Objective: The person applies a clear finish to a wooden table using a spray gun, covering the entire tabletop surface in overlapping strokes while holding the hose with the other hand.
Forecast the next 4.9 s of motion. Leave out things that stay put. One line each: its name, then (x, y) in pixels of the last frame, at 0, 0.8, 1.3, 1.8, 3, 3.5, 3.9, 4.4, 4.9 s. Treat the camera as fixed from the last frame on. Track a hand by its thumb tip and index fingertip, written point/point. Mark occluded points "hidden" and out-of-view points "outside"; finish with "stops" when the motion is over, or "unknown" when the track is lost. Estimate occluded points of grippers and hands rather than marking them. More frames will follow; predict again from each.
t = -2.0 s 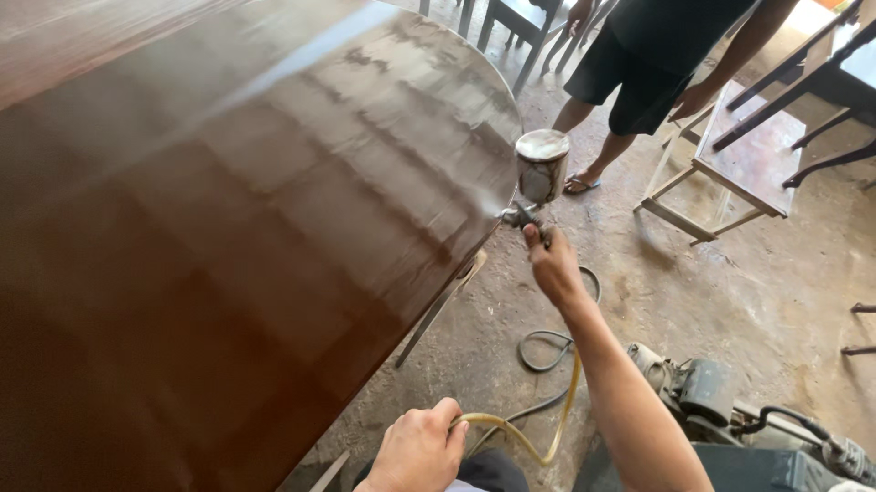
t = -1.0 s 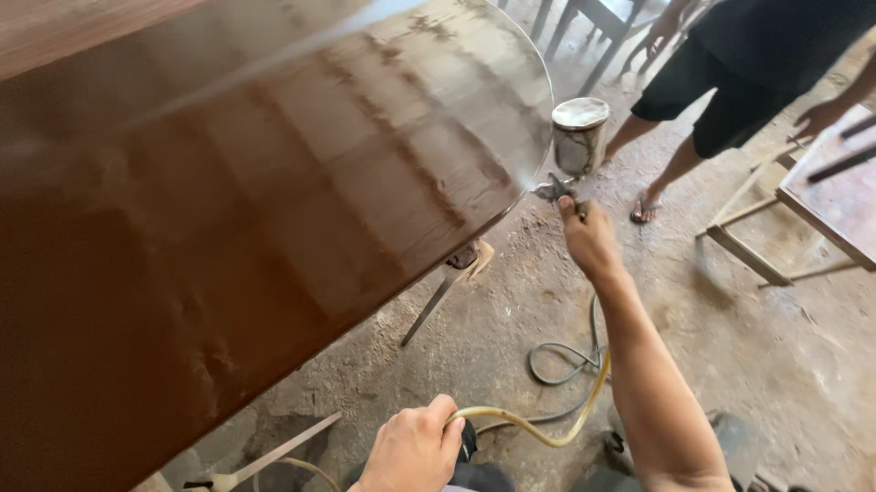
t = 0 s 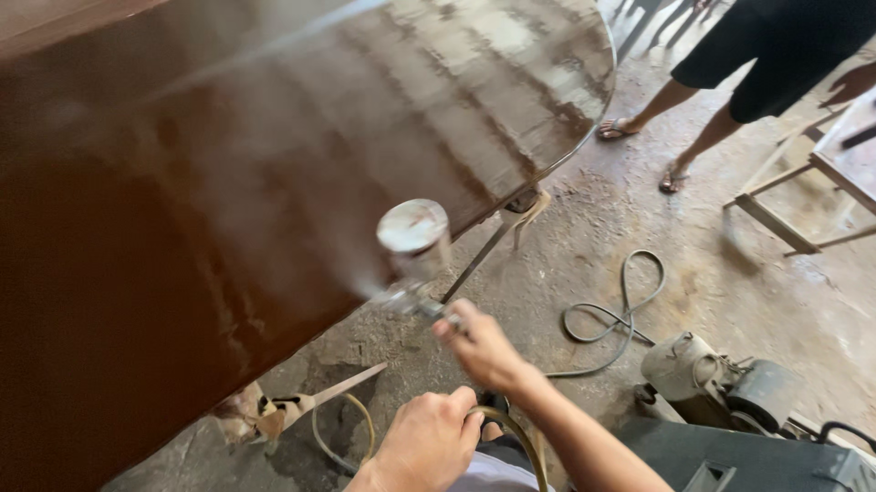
metal spray gun with paint cup: (418, 280) (590, 170) (662, 102) outside outside outside outside outside outside
long yellow air hose: (521, 437) (645, 344) (692, 262) (626, 169) (550, 113) (503, 112) outside (405, 20) (322, 50)
left hand: (481, 415)/(465, 418) (608, 334)/(595, 334) (667, 262)/(654, 262) (605, 173)/(595, 177) outside outside outside (379, 8)/(378, 21) (407, 30)/(409, 41)
right hand: (437, 323)/(448, 321) (594, 199)/(602, 213) (658, 132)/(652, 141) (700, 17)/(677, 34) outside outside outside outside outside

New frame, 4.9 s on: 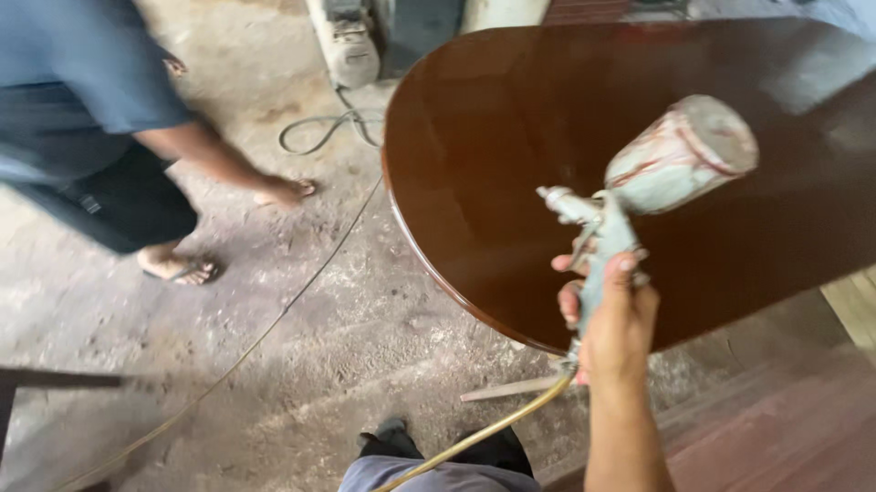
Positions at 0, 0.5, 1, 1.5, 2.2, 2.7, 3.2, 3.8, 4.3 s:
metal spray gun with paint cup: (619, 208) (601, 167) (467, 187) (511, 132) (581, 97) (667, 87) (793, 71) (861, 58) outside
long yellow air hose: (458, 447) (546, 476) (627, 470) (668, 367) (657, 334) (651, 332) (753, 313) (856, 256) (861, 222)
left hand: (307, 484)/(309, 469) outside outside outside (535, 361)/(520, 342) (520, 330)/(503, 327) (655, 310)/(641, 293) (744, 256)/(731, 249) (754, 239)/(744, 235)
right hand: (633, 255)/(585, 246) (643, 201)/(592, 214) (493, 197)/(481, 229) (526, 134)/(528, 171) (594, 112)/(587, 144) (674, 100)/(661, 134) (797, 89)/(781, 122) (864, 71)/(846, 101) outside/(862, 90)

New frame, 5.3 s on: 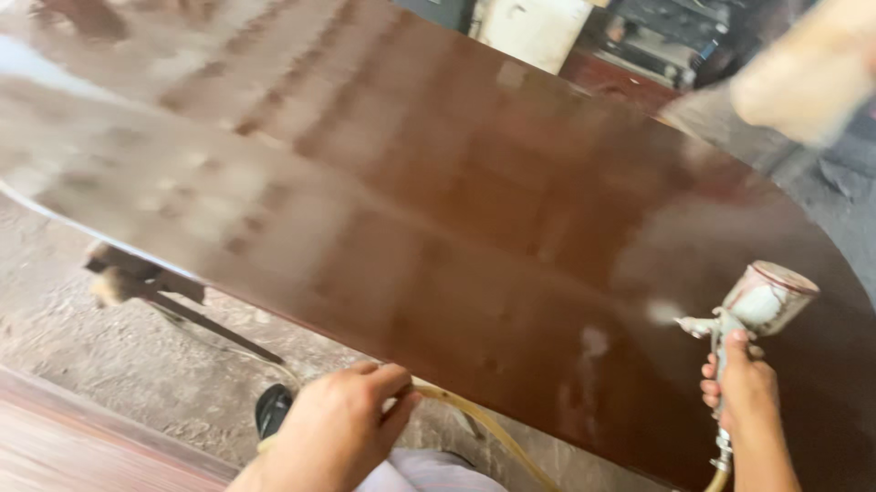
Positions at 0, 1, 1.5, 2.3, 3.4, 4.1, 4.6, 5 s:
metal spray gun with paint cup: (732, 324) (491, 86) (381, 30) (520, 113) (731, 296) outside outside outside
long yellow air hose: (501, 436) (490, 338) (428, 320) (544, 321) (552, 457) (735, 491) (810, 488) (765, 453)
left hand: (418, 397)/(405, 391) (354, 309)/(339, 303) (323, 351)/(293, 337) (447, 277)/(436, 269) (515, 328)/(502, 323) (644, 392)/(636, 389) (705, 400)/(697, 405) (659, 371)/(653, 373)
right hand: (739, 332)/(717, 358) (498, 84)/(488, 125) (385, 19)/(377, 71) (524, 113)/(520, 155) (728, 304)/(700, 327) outside outside outside

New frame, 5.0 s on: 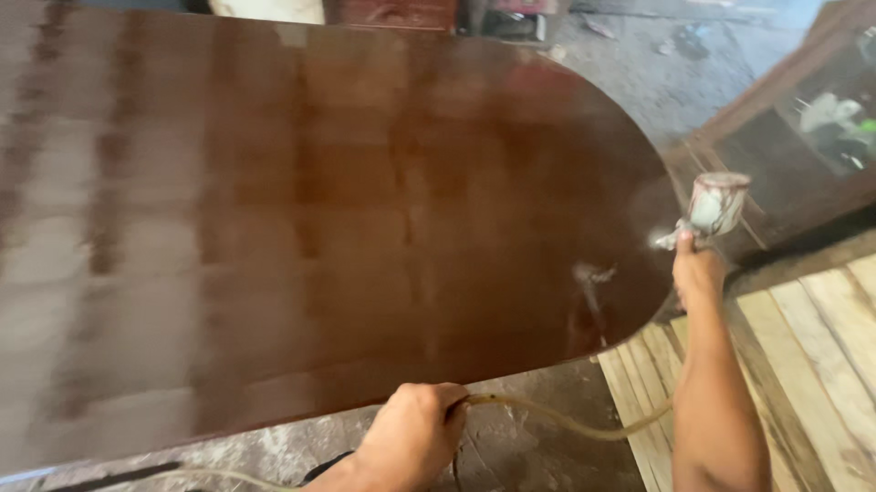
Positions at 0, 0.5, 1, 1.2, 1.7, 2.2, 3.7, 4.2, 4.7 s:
metal spray gun with paint cup: (698, 231) (516, 258) (352, 243) (289, 218) (70, 194) (43, 213) (526, 273) (609, 238) (683, 224)
long yellow air hose: (575, 426) (393, 491) (286, 490) (275, 474) (216, 408) (218, 402) outside (519, 443) (542, 381)
left hand: (463, 407)/(463, 409) (263, 409)/(265, 398) (133, 466)/(132, 452) (93, 463)/(87, 453) (23, 486)/(20, 474) (24, 466)/(27, 455) (358, 403)/(356, 403) (424, 387)/(416, 387) (438, 376)/(434, 378)
right hand: (682, 234)/(678, 270) (518, 268)/(514, 295) (357, 248)/(365, 279) (294, 219)/(307, 253) (74, 186)/(98, 232) (40, 205)/(78, 252) (528, 286)/(527, 314) (605, 247)/(600, 266) (662, 229)/(680, 251)

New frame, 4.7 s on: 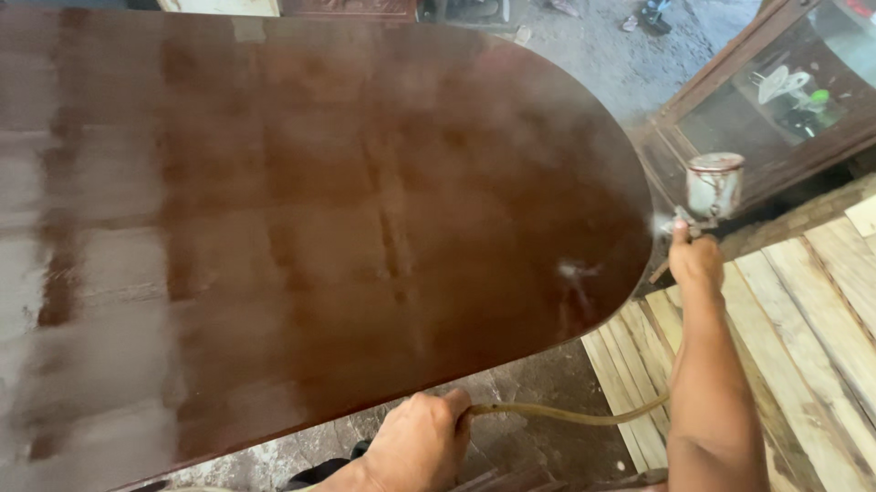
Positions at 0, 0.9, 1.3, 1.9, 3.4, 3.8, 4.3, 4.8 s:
metal spray gun with paint cup: (701, 216) (494, 247) (338, 201) (43, 199) (449, 270) (546, 272) (642, 236) (723, 221)
long yellow air hose: (582, 418) (362, 461) (303, 446) (250, 403) outside outside (581, 471) (598, 417)
left hand: (465, 418)/(459, 420) (260, 379)/(261, 375) (129, 394)/(133, 390) (31, 472)/(40, 458) (310, 413)/(309, 411) (402, 420)/(397, 420) (473, 409)/(467, 408) (489, 411)/(485, 406)
right hand: (680, 223)/(697, 244) (497, 265)/(493, 290) (345, 210)/(355, 243) (50, 194)/(90, 243) (454, 288)/(464, 316) (550, 288)/(549, 315) (638, 250)/(637, 264) (702, 224)/(714, 248)

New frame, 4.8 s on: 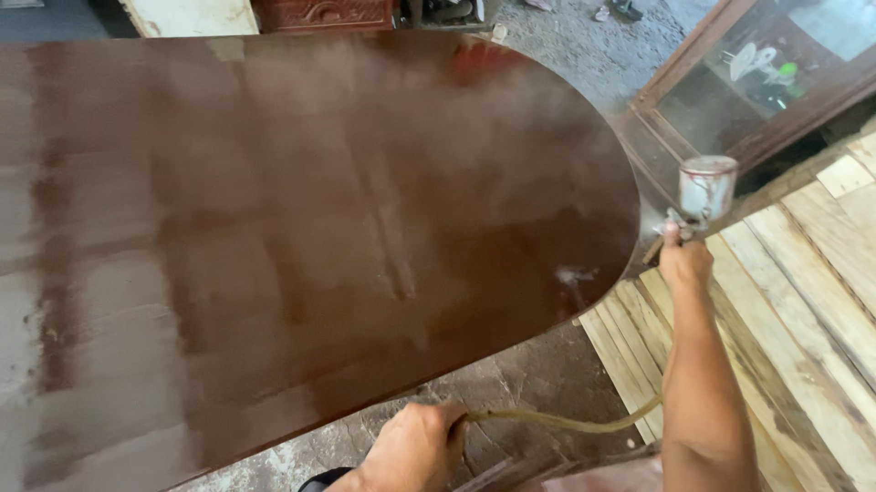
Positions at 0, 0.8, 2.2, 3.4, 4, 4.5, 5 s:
metal spray gun with paint cup: (691, 220) (521, 277) outside (461, 251) (607, 194) (674, 189) (566, 226)
long yellow air hose: (575, 425) (416, 479) outside (385, 447) (532, 384) (548, 331) (447, 355)
left hand: (465, 425)/(462, 420) (314, 425)/(312, 420) outside (296, 365)/(296, 366) (430, 322)/(421, 329) (439, 325)/(431, 328) (363, 320)/(356, 314)
right hand: (671, 224)/(685, 247) (527, 297)/(524, 320) outside (462, 270)/(466, 295) (601, 208)/(598, 224) (651, 194)/(667, 214) (566, 238)/(569, 274)

